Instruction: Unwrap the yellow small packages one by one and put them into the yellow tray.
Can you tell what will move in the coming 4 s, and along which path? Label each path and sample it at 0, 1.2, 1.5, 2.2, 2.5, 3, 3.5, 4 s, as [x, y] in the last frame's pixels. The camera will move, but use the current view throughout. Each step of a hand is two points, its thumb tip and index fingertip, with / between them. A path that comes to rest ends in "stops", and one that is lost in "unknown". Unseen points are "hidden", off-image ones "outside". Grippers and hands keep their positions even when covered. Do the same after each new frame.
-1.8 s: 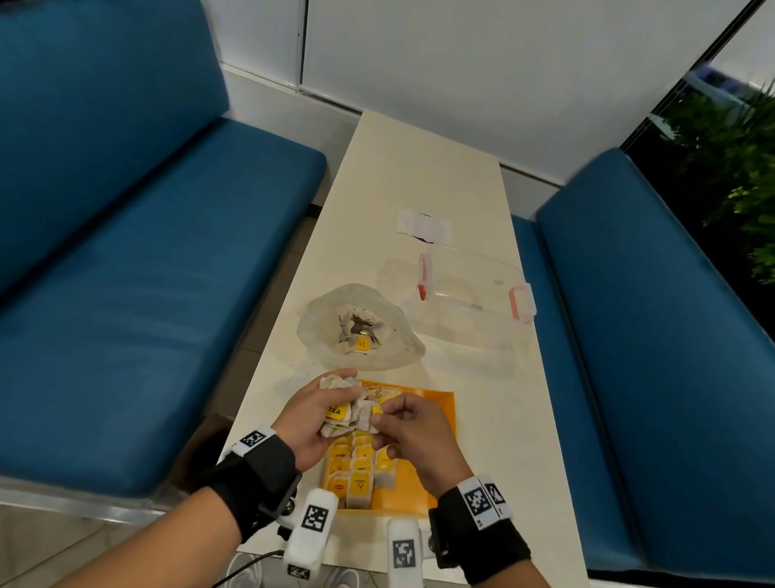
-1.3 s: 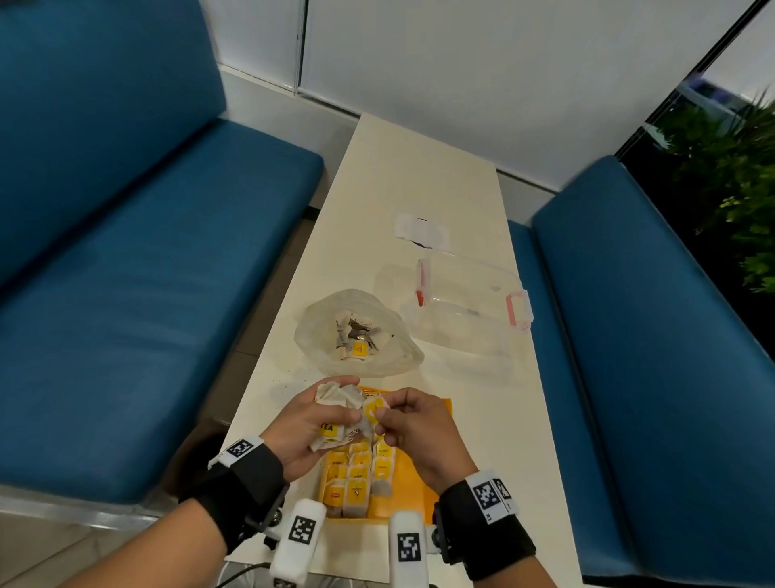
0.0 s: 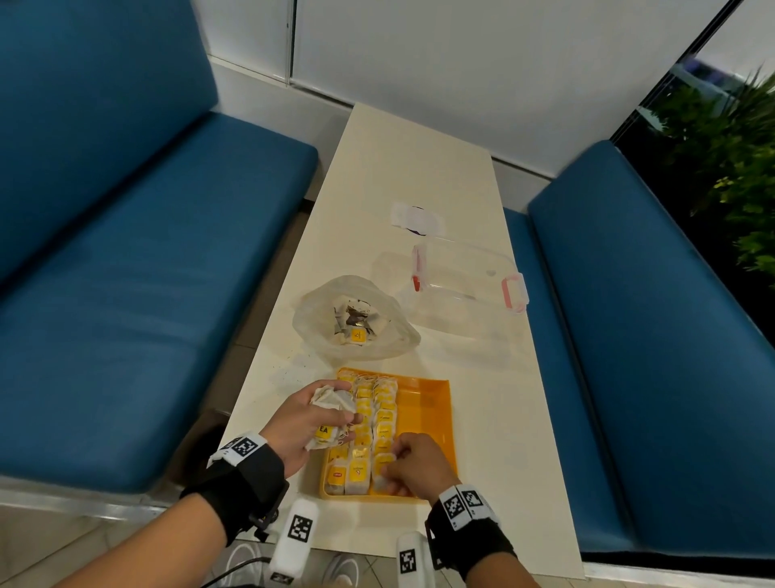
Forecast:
yellow-tagged tea bag: hidden [337, 416] [333, 414] [378, 395] [390, 430] [385, 473] [382, 471] [380, 467]
left hand: [353, 422]/[353, 390] [335, 364]/[357, 378] [350, 371]/[356, 381] [345, 391]/[349, 374] [349, 396]/[350, 377] [355, 404]/[355, 385] [353, 400]/[357, 388] [344, 387]/[356, 386]
right hand: [384, 474]/[391, 461] [333, 421]/[336, 397] [338, 411]/[342, 407] [386, 391]/[390, 390] [402, 422]/[403, 424] [392, 467]/[391, 464] [386, 463]/[387, 461] [384, 458]/[386, 454]

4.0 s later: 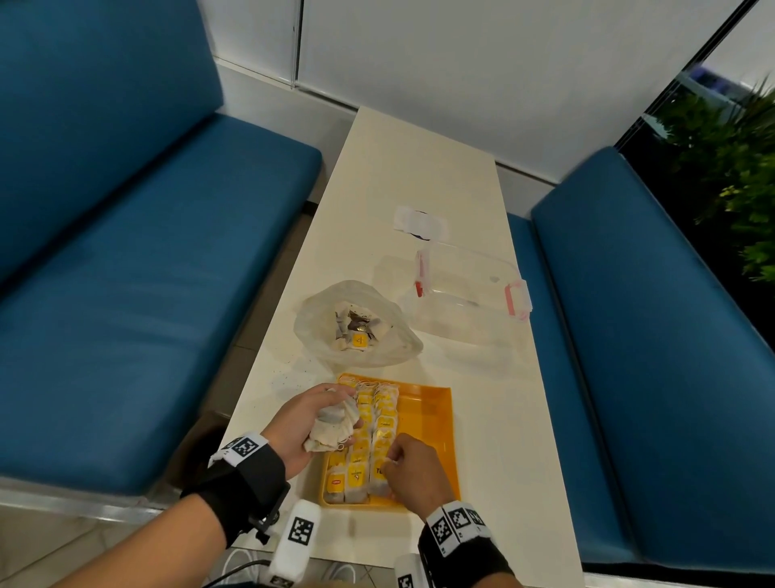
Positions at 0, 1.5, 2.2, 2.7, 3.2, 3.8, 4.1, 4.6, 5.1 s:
bunch of white tea bags with yellow tags: [333, 424] [340, 414] [339, 416] [341, 414] [342, 415] [318, 417] [311, 390] [315, 410] [314, 414]
yellow-tagged tea bag: hidden [389, 414] [380, 481] [376, 492] stops
left hand: [345, 394]/[357, 393] [353, 382]/[364, 384] [347, 383]/[362, 387] [345, 380]/[361, 387] [351, 378]/[372, 389] [352, 398]/[352, 393] [347, 393]/[335, 399] [340, 429]/[328, 413] [337, 433]/[326, 416]
right hand: [384, 466]/[386, 462] [397, 418]/[402, 413] [381, 499]/[385, 472] [377, 468]/[379, 431] [356, 435]/[354, 427] [426, 397]/[420, 395] [431, 402]/[423, 402] [413, 395]/[413, 397] [412, 394]/[414, 393]

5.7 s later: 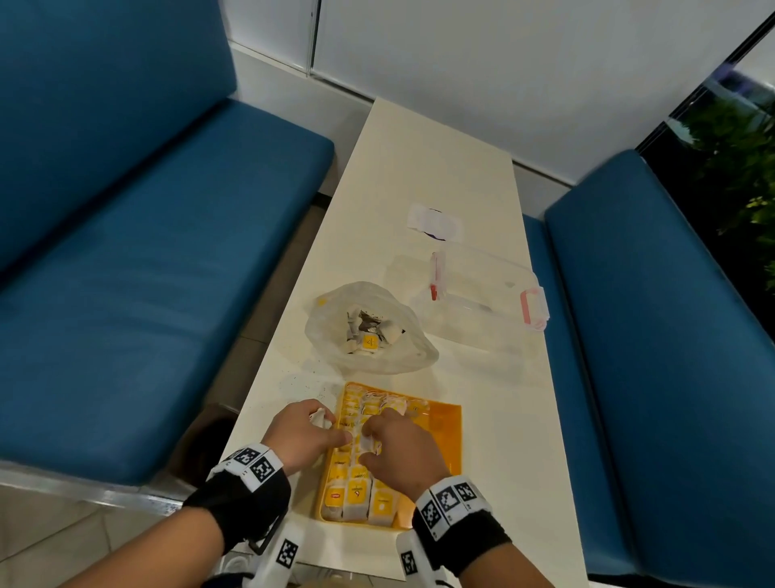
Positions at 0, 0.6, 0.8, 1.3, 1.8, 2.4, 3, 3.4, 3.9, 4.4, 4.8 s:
bunch of white tea bags with yellow tags: [321, 419] [316, 413] [317, 395] [353, 404] [367, 421] [323, 411] [324, 414] [324, 414] [324, 413] [327, 407] [337, 408]
yellow-tagged tea bag: [367, 444] [363, 422] [381, 405] [397, 416] [395, 433] [420, 431] [415, 415] [412, 418] [410, 417] hidden hidden
left hand: [351, 437]/[334, 424] [352, 418]/[330, 420] [350, 400]/[342, 404] [385, 417]/[385, 407] [395, 436]/[391, 425] [351, 419]/[335, 408] [348, 419]/[339, 410] [348, 421]/[339, 412] [351, 423]/[339, 413] [342, 360]/[363, 388] [359, 361]/[379, 392]
right hand: [361, 451]/[362, 427] [381, 422]/[372, 415] [399, 412]/[400, 404] [396, 431]/[400, 422] [400, 434]/[402, 431] [421, 431]/[422, 425] [415, 420]/[421, 412] [422, 414]/[424, 416] [420, 415]/[406, 418] [385, 405]/[383, 387] [366, 410]/[360, 405]

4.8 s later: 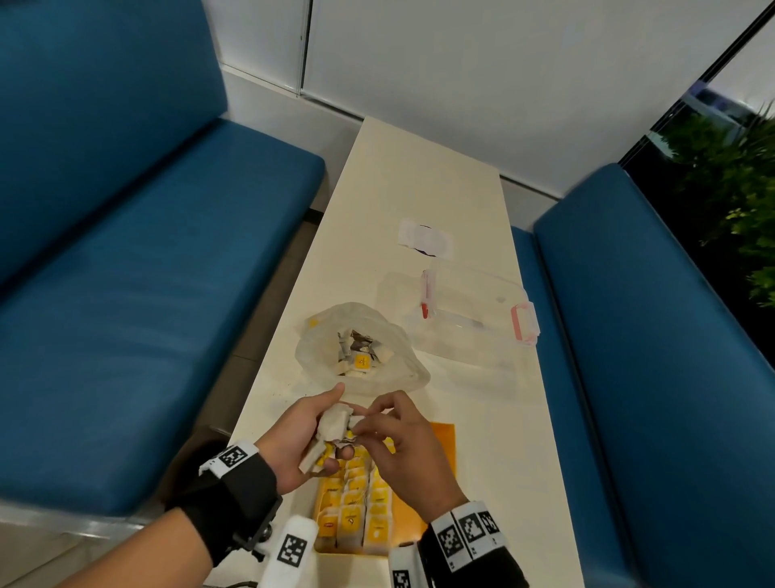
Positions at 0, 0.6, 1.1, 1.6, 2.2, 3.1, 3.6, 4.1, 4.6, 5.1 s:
bunch of white tea bags with yellow tags: [328, 434] [352, 420] [350, 418] [349, 415] [317, 428] [310, 424] [351, 442] [333, 434] [361, 428] [347, 423]
yellow-tagged tea bag: [349, 439] [386, 442] [384, 419] [404, 421] [408, 446] [403, 438] hidden hidden hidden hidden
yellow-tagged tea bag: hidden hidden hidden hidden hidden hidden [359, 434] [401, 433] [395, 436] [411, 431]
left hand: [350, 385]/[371, 416] [385, 437]/[392, 416] [389, 425]/[382, 424] [384, 427]/[379, 419] [341, 436]/[332, 411] [339, 446]/[333, 402] [374, 463]/[383, 399] [363, 451]/[373, 423] [393, 447]/[395, 429] [377, 431]/[377, 426]
right hand: [358, 436]/[352, 431] [388, 433]/[386, 425] [390, 438]/[390, 421] [415, 424]/[415, 425] [417, 444]/[414, 450] [413, 438]/[411, 432] [361, 435]/[356, 427] [415, 426]/[402, 423] [401, 437]/[392, 420] [420, 434]/[418, 433]

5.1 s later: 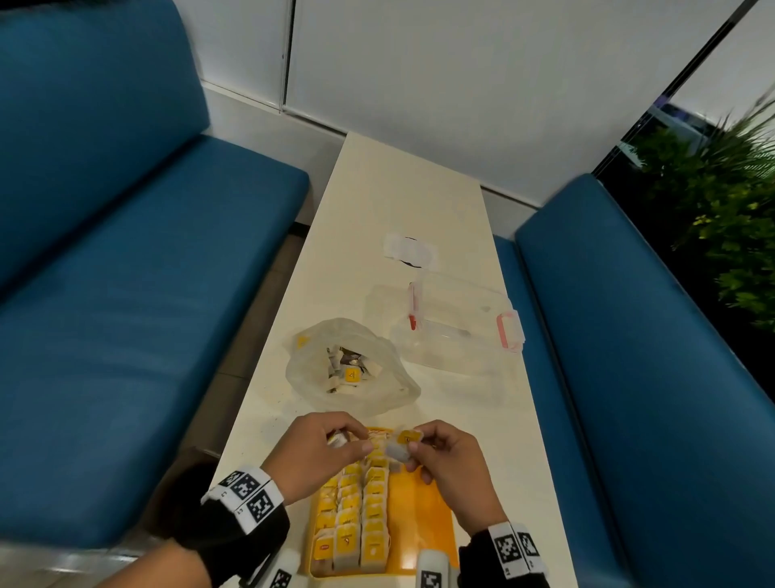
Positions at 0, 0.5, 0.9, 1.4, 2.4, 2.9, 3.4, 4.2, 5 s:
bunch of white tea bags with yellow tags: [339, 439] [309, 465] [309, 461] [296, 470] [318, 474] hidden hidden hidden hidden
yellow-tagged tea bag: [403, 444] [399, 474] [398, 458] [395, 457] hidden hidden hidden hidden hidden
yellow-tagged tea bag: hidden hidden hidden hidden [345, 456] [367, 450] [370, 445] [405, 479] [393, 472]
left hand: [370, 446]/[369, 440] [332, 473]/[324, 429] [331, 471]/[327, 428] [304, 410]/[323, 430] [332, 389]/[369, 431] [357, 430]/[368, 432] [368, 446]/[363, 448] [334, 465]/[319, 432] [330, 463]/[323, 439]
right hand: [412, 447]/[410, 445] [410, 475]/[401, 475] [404, 464]/[401, 465] [407, 449]/[405, 440] [330, 462]/[327, 445] [375, 444]/[374, 440] [376, 438]/[374, 424] [419, 478]/[413, 473] [401, 469]/[405, 472]

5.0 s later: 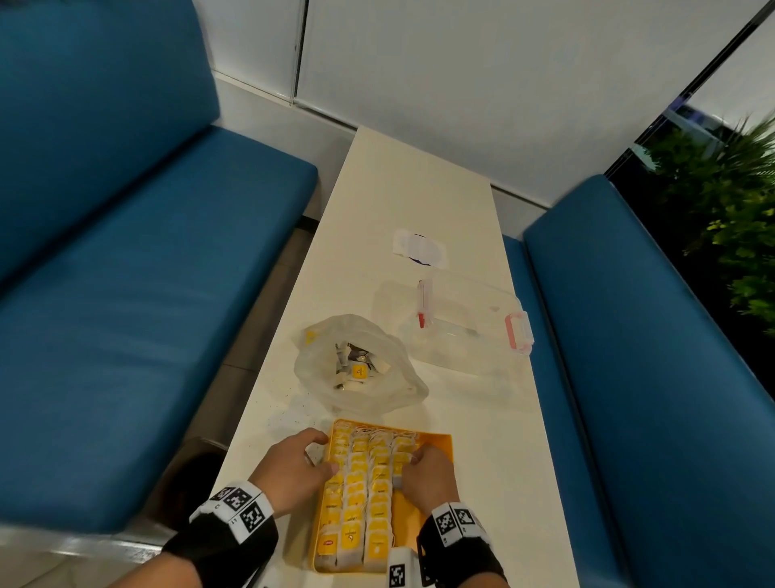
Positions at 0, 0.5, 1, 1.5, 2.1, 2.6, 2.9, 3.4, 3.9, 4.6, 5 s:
bunch of white tea bags with yellow tags: hidden [313, 456] [314, 487] hidden hidden hidden hidden hidden hidden hidden hidden
yellow-tagged tea bag: hidden hidden [341, 468] [363, 461] [379, 451] [405, 443] [418, 482] [400, 480] [400, 479] hidden hidden
yellow-tagged tea bag: hidden hidden hidden hidden hidden hidden hidden hidden hidden [322, 463] [355, 448]
left hand: [337, 459]/[330, 435] [317, 408]/[333, 432] [355, 410]/[371, 448] [361, 467]/[359, 444] [378, 453]/[378, 436] [362, 447]/[365, 437] [344, 459]/[331, 433] [341, 466]/[332, 439] [343, 465]/[330, 441] [332, 389]/[360, 427] [351, 441]/[358, 439]
right hand: [407, 467]/[411, 470] [399, 449]/[397, 441] [347, 464]/[345, 461] [372, 461]/[372, 451] [378, 451]/[383, 451] [418, 445]/[418, 447] [434, 482]/[427, 479] [413, 477]/[408, 478] [408, 471]/[410, 465] [317, 479]/[319, 452] [356, 462]/[364, 448]

